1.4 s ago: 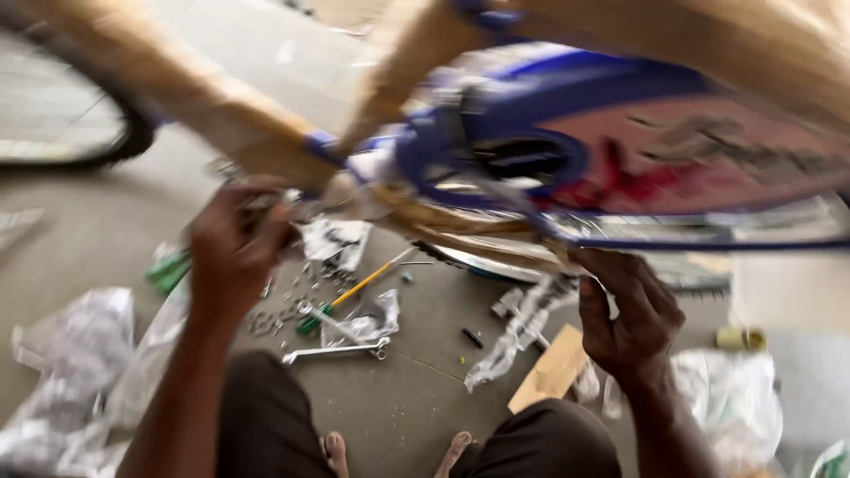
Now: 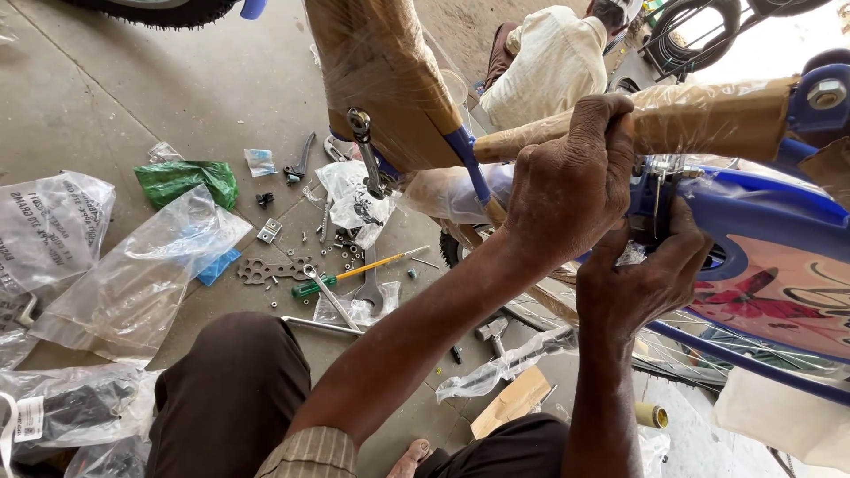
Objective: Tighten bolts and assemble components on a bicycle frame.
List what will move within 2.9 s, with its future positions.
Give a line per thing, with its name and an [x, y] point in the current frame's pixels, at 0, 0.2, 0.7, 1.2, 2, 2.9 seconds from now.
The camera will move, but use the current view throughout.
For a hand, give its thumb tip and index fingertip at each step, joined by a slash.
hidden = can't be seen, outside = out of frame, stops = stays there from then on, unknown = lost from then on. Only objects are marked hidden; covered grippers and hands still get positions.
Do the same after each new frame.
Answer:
silver ratchet wrench: [367, 151] [367, 151] [367, 151] [367, 151] [367, 151] [393, 240]
left hand: [631, 124]/[621, 109] [640, 130]/[634, 120] [610, 167]/[603, 157] [645, 145]/[650, 144] [640, 159]/[628, 165] [424, 227]/[422, 222]
right hand: [626, 213]/[671, 210] [626, 211]/[674, 208] [620, 221]/[678, 204] [590, 209]/[683, 210] [607, 193]/[690, 202] [674, 262]/[725, 247]

